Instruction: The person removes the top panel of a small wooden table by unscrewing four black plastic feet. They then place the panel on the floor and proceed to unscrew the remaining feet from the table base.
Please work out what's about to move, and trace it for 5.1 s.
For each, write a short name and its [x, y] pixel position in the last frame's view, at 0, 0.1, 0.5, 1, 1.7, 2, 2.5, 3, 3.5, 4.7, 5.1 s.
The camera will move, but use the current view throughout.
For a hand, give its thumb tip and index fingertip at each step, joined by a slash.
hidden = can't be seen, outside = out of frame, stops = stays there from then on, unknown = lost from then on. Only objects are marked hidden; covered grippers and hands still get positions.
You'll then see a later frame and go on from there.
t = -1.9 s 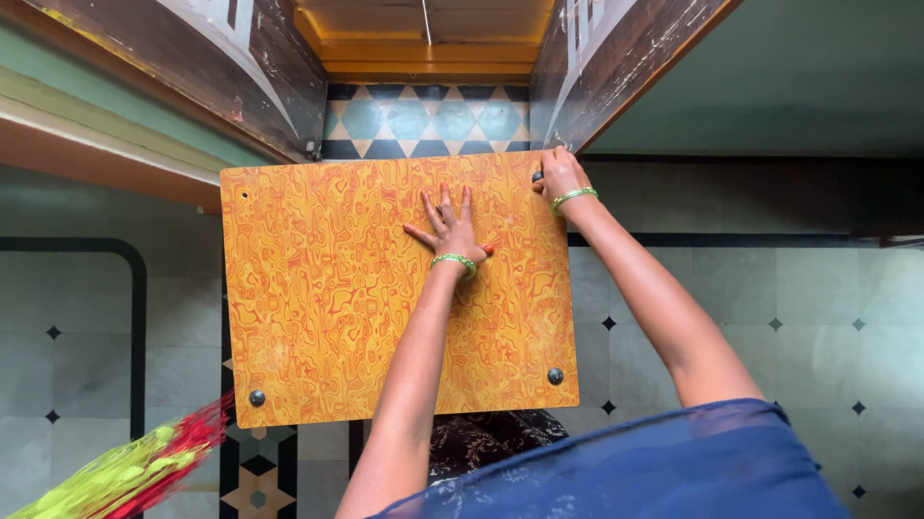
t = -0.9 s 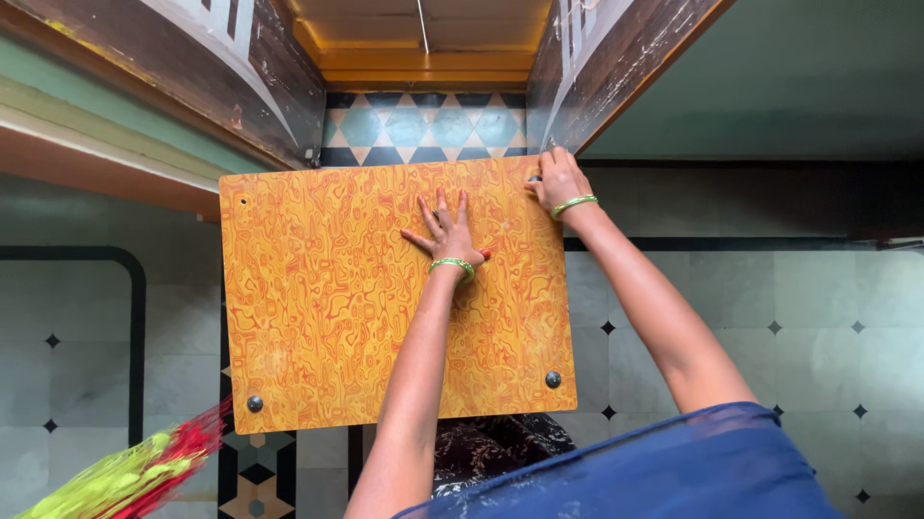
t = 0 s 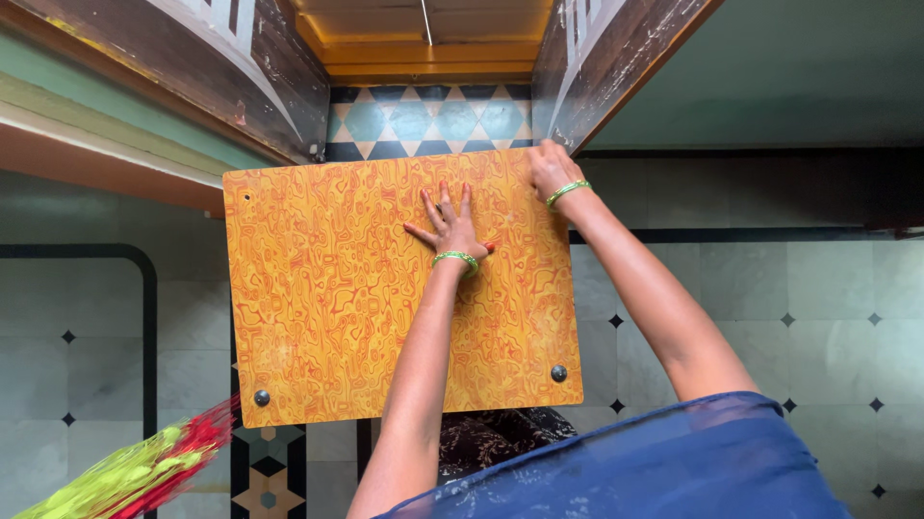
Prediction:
black plastic screw foot: [537, 172] [532, 171] [534, 169] [533, 170] [533, 173] [535, 172] [537, 174] [548, 175] [483, 248] [462, 292] [462, 292]
black plastic screw foot: [559, 373] [559, 373] [559, 373] [559, 373] [559, 373] [559, 373] [559, 373] [559, 373] [559, 373] [550, 318] [548, 316]
left hand: [496, 252]/[465, 183] [496, 252]/[465, 183] [496, 250]/[464, 181] [496, 250]/[466, 182] [496, 253]/[466, 184] [498, 252]/[467, 183] [500, 253]/[468, 184] [502, 247]/[466, 189] [489, 292]/[465, 241] [494, 344]/[474, 292] [504, 347]/[479, 294]
right hand: [532, 179]/[535, 161] [532, 182]/[525, 172] [536, 183]/[532, 165] [539, 183]/[526, 166] [537, 190]/[529, 173] [538, 181]/[528, 173] [549, 183]/[537, 174] [529, 186]/[546, 179] [475, 259]/[481, 247] [545, 316]/[563, 307] [552, 318]/[551, 305]

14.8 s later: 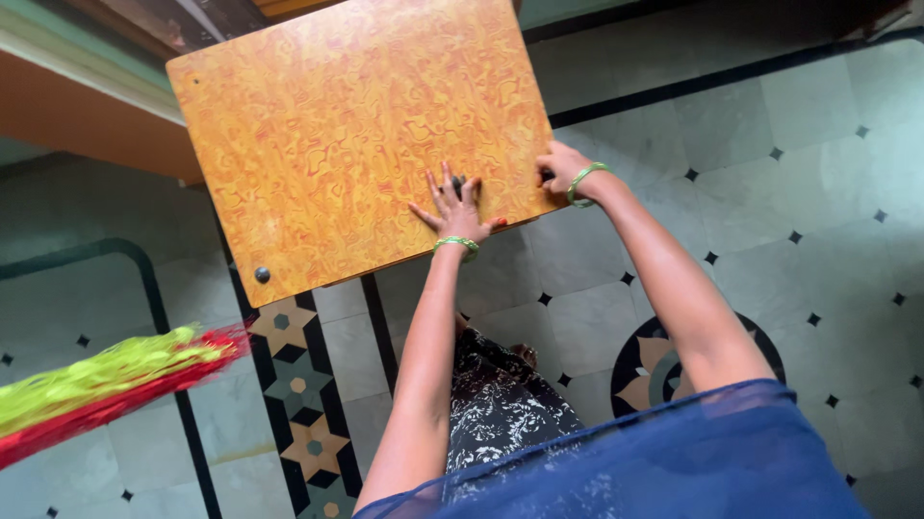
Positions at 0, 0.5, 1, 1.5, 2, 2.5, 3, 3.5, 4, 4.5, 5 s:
black plastic screw foot: [546, 174] [534, 148] [476, 168] [438, 146] [399, 125] [361, 104] stops
black plastic screw foot: [261, 274] [261, 274] [261, 274] [261, 274] [261, 274] [261, 274] [261, 274] [261, 274] [256, 244] [266, 242] [271, 244]
left hand: [505, 224]/[476, 179] [504, 224]/[475, 175] [474, 227]/[443, 180] [410, 227]/[367, 184] [410, 228]/[369, 186] [412, 225]/[368, 184] [367, 170]/[391, 154] [310, 240]/[302, 235] [288, 237]/[291, 238] [293, 234]/[292, 235] [309, 239]/[288, 236]
right hand: [551, 184]/[542, 178] [527, 147]/[529, 144] [476, 214]/[471, 174] [406, 161]/[398, 140] [386, 155]/[384, 130] [387, 148]/[386, 112] [329, 137]/[326, 109] [350, 208]/[322, 165] [365, 214]/[324, 173] [362, 223]/[321, 172] [363, 209]/[321, 175]

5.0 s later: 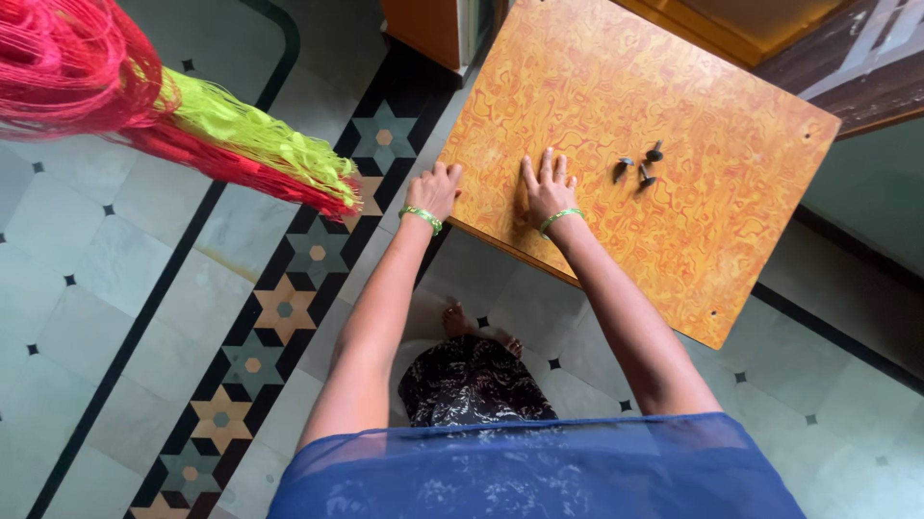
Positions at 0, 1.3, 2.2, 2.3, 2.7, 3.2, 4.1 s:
left hand: [459, 188]/[447, 173] [455, 183]/[451, 168] [449, 187]/[450, 172] [460, 189]/[448, 175] [464, 192]/[453, 173] [466, 169]/[445, 196] [463, 185]/[452, 175]
right hand: [530, 208]/[527, 153] [525, 216]/[531, 156] [530, 219]/[531, 161] [530, 221]/[531, 162] [523, 224]/[531, 160] stops

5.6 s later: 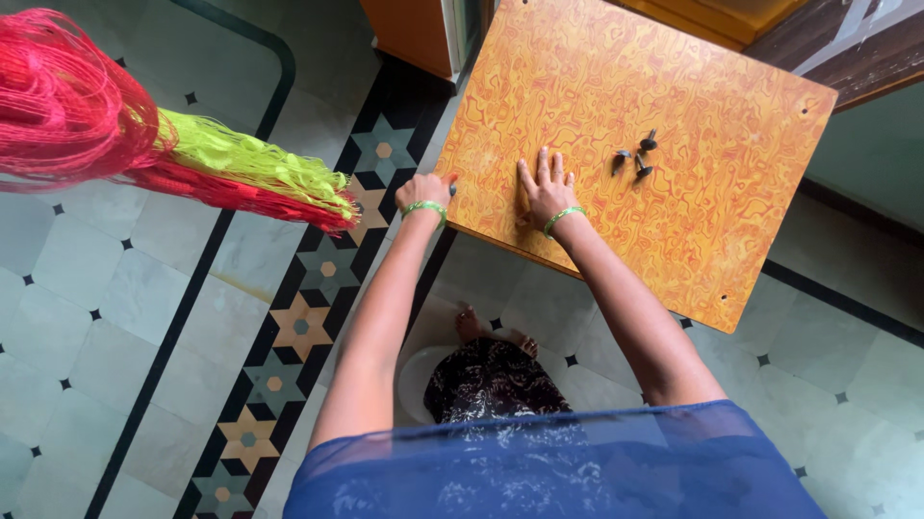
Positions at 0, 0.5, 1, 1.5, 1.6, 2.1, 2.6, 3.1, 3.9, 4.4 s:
orange patterned table top panel: [627, 151] [627, 151] [627, 151] [627, 151] [627, 151] [627, 151] [627, 151] [627, 151] [627, 151] [618, 189]
black plastic screw foot: [452, 189] [451, 195] [450, 192] [446, 190] [448, 189] [490, 169] [630, 193] hidden hidden hidden
left hand: [452, 178]/[434, 198] [457, 187]/[440, 200] [458, 188]/[440, 182] [452, 196]/[449, 174] [456, 196]/[441, 175] [501, 167]/[490, 164] [560, 219]/[562, 166] [546, 244]/[552, 178] [542, 249]/[548, 186] [461, 158]/[427, 141]
right hand: [519, 224]/[523, 161] [520, 221]/[522, 161] [519, 224]/[522, 161] [516, 225]/[521, 162] [516, 226]/[521, 161] [510, 191]/[526, 160] [642, 162]/[632, 168] [602, 150]/[629, 150] [731, 187]/[711, 201] [758, 284]/[763, 287]

